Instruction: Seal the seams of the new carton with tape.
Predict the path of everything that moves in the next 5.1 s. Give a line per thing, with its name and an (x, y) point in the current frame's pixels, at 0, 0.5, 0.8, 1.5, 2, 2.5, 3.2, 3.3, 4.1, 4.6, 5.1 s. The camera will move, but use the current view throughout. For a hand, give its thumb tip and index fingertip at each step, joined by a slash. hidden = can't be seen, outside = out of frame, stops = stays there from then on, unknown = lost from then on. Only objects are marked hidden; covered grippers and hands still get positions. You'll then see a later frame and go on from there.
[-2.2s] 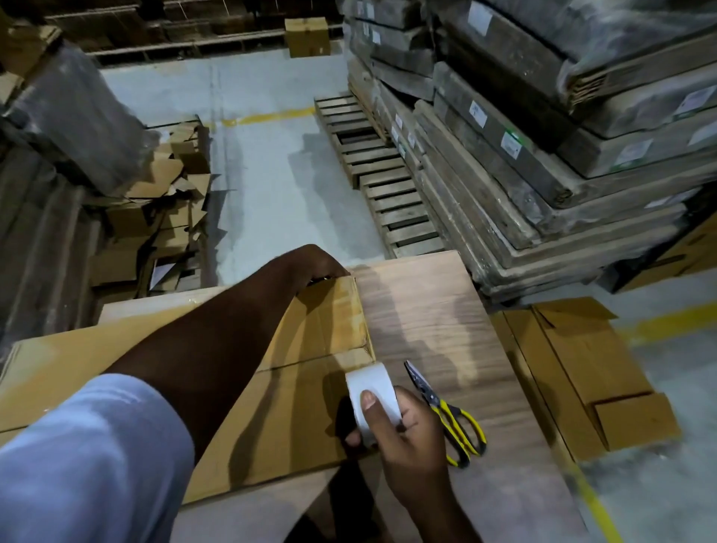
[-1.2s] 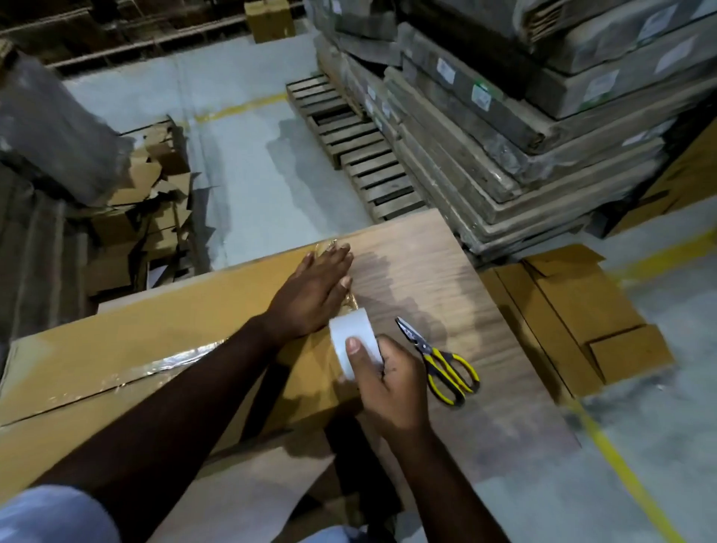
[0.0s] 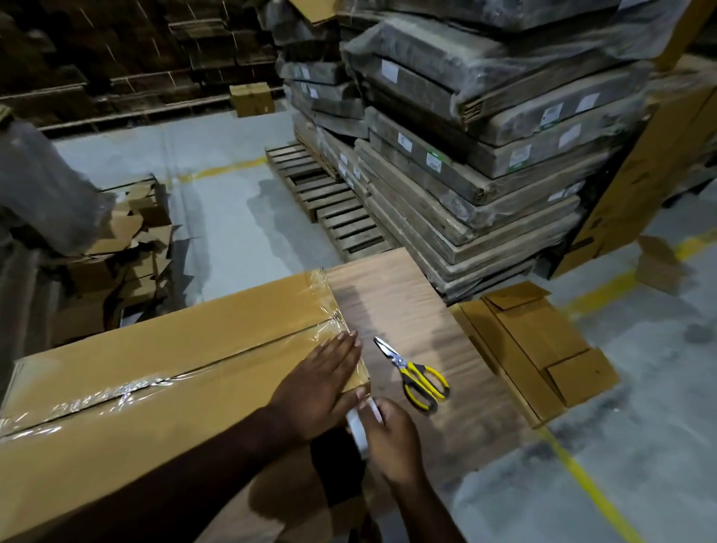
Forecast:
yellow and black scissors: (411, 373) (411, 373) (411, 373) (411, 373) (411, 373) (411, 373) (411, 373) (411, 373) (411, 373) (408, 369) (417, 408)
left hand: (363, 389)/(359, 341) (361, 386)/(346, 351) (363, 390)/(368, 348) (342, 340)/(339, 307) (317, 266)/(317, 274) (347, 333)/(337, 299) (367, 394)/(356, 336) (368, 396)/(356, 337) (348, 395)/(351, 343) (358, 397)/(355, 345) (350, 434)/(331, 435)
right hand: (359, 399)/(360, 421) (366, 411)/(369, 424) (371, 410)/(371, 427) (355, 376)/(344, 352) (355, 375)/(346, 355) (357, 353)/(350, 339) (370, 422)/(383, 449) (370, 422)/(378, 446) (382, 396)/(379, 371) (406, 389)/(425, 387) (420, 433)/(434, 426)

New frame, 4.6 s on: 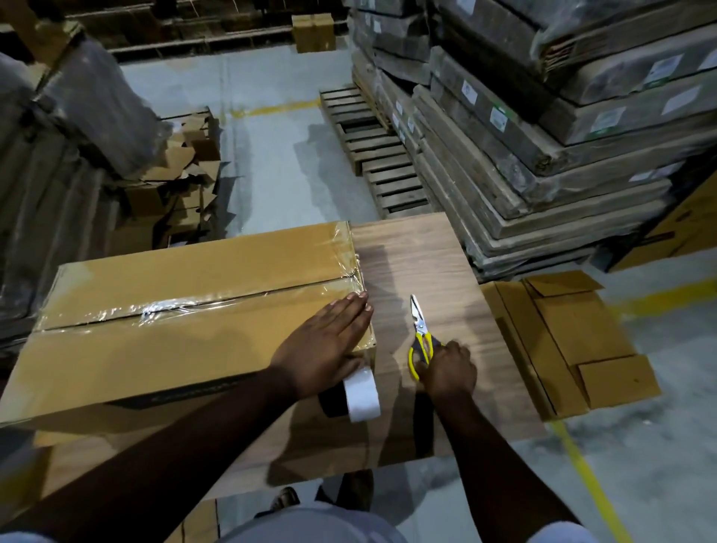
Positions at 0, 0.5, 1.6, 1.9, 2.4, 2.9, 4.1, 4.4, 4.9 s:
roll of clear tape: (361, 394) (359, 395) (364, 409) (359, 410) (361, 415) (358, 439) (346, 448) (337, 447) (334, 400)
yellow and black scissors: (422, 339) (424, 378) (415, 364) (403, 362) (403, 365) (403, 380) (432, 343) stops
left hand: (362, 357)/(367, 305) (346, 391)/(328, 388) (354, 375)/(359, 385) (350, 373)/(356, 385) (356, 377)/(359, 389) (358, 397)/(358, 409) (330, 417)/(331, 419) (318, 415)/(319, 418) (325, 377)/(321, 378)
right hand: (417, 358)/(437, 359) (420, 403)/(436, 400) (420, 380)/(425, 373) (410, 377)/(418, 369) (408, 379)/(416, 368) (418, 401)/(425, 378) (336, 348)/(324, 330) (365, 339)/(339, 310) (364, 344)/(365, 318)

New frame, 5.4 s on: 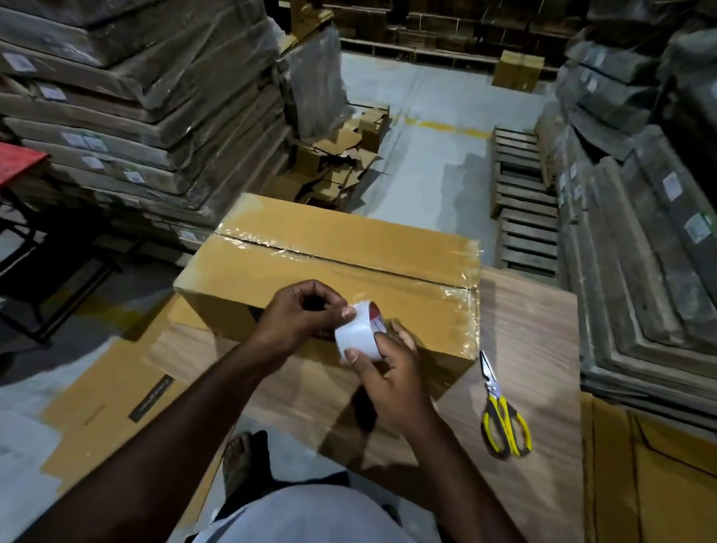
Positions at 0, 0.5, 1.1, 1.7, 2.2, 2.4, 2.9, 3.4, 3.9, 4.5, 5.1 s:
roll of clear tape: (361, 331) (217, 250) (196, 232) (208, 247) (218, 264) (216, 266) (191, 243) (182, 248) (165, 308) (179, 322) (184, 326)
left hand: (348, 314)/(341, 309) (199, 230)/(219, 217) (203, 181)/(202, 182) (245, 157)/(246, 161) (263, 192)/(262, 195) (262, 193)/(261, 195) (257, 215)/(264, 206) (250, 199)/(264, 196) (250, 202)/(265, 198) (228, 220)/(233, 203) (225, 243)/(238, 220)
right hand: (352, 351)/(354, 348) (200, 259)/(215, 273) (193, 211)/(198, 229) (178, 224)/(183, 230) (187, 230)/(190, 237) (189, 231)/(189, 237) (182, 236)/(194, 246) (177, 246)/(169, 259) (177, 297)/(161, 317) (186, 302)/(180, 314) (183, 313)/(177, 334)

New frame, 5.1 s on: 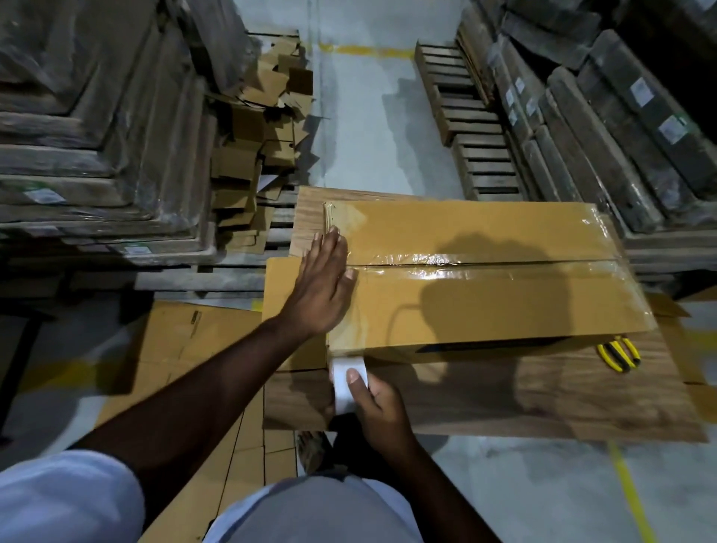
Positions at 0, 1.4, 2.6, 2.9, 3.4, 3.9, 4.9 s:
roll of clear tape: (350, 384) (344, 370) stops
yellow and black scissors: (614, 348) (614, 348) (614, 348) (614, 348) (603, 331) (616, 353) (428, 382)
left hand: (351, 272)/(340, 237) (342, 339)/(345, 276) (332, 323)/(351, 274) (464, 313)/(473, 279) (566, 333)/(556, 280) (564, 333)/(557, 284) (340, 347)/(320, 340)
right hand: (349, 372)/(341, 395) (341, 331)/(339, 298) (345, 334)/(339, 297) (537, 310)/(528, 297) (605, 363)/(613, 349) (607, 369)/(616, 385) (430, 410)/(444, 386)

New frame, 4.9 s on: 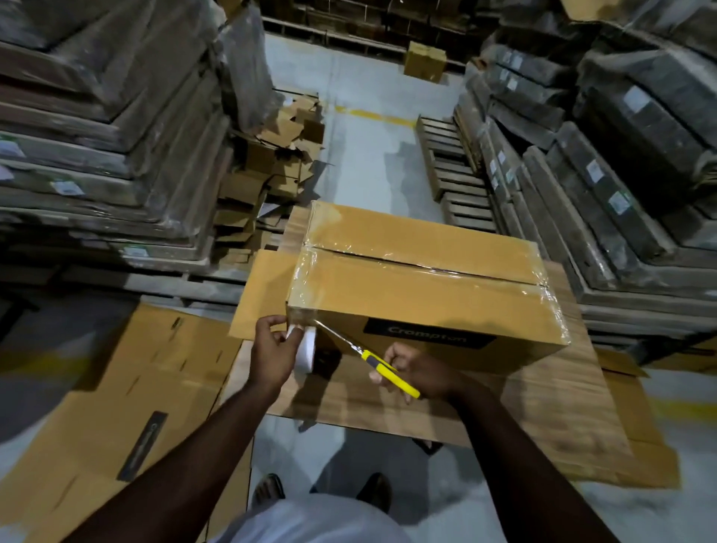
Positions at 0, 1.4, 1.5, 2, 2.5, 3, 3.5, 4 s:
roll of clear tape: (304, 349) (293, 356) (292, 357) (292, 385) (409, 420) (552, 426) (581, 416) (606, 421)
yellow and black scissors: (372, 359) (341, 342) (341, 342) (317, 353) (498, 396) (571, 413) (595, 402) (593, 405)
left hand: (302, 327)/(286, 320) (292, 323)/(294, 336) (292, 323)/(295, 337) (295, 356)/(297, 357) (416, 400)/(405, 401) (551, 403)/(539, 400) (573, 392)/(567, 387) (588, 399)/(573, 374)
right hand: (368, 377)/(388, 369) (343, 351)/(353, 359) (343, 353)/(353, 360) (324, 374)/(337, 370) (492, 422)/(514, 413) (592, 418)/(610, 433) (615, 410)/(606, 411) (617, 424)/(606, 423)

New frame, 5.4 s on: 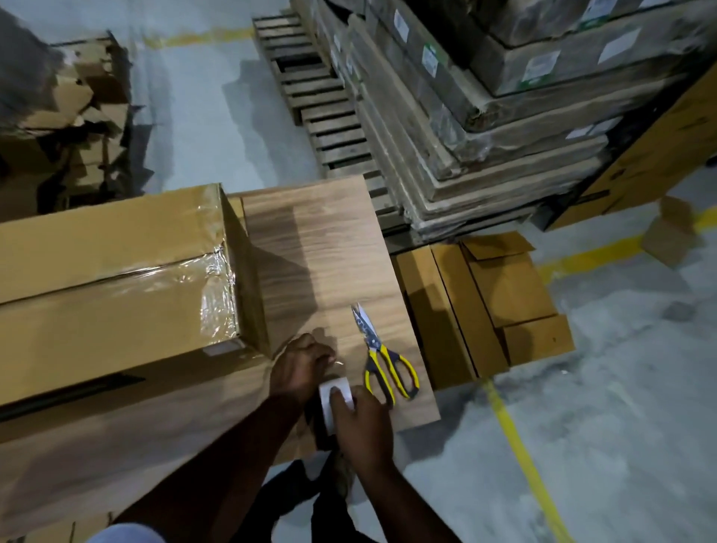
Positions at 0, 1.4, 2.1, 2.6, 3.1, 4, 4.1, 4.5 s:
left hand: (328, 361)/(330, 360) (148, 339)/(154, 326) outside outside outside outside outside outside
right hand: (335, 389)/(347, 411) (163, 347)/(144, 320) outside outside (45, 301)/(99, 255) (120, 289)/(176, 250) (134, 281)/(198, 247) (127, 294)/(198, 261)

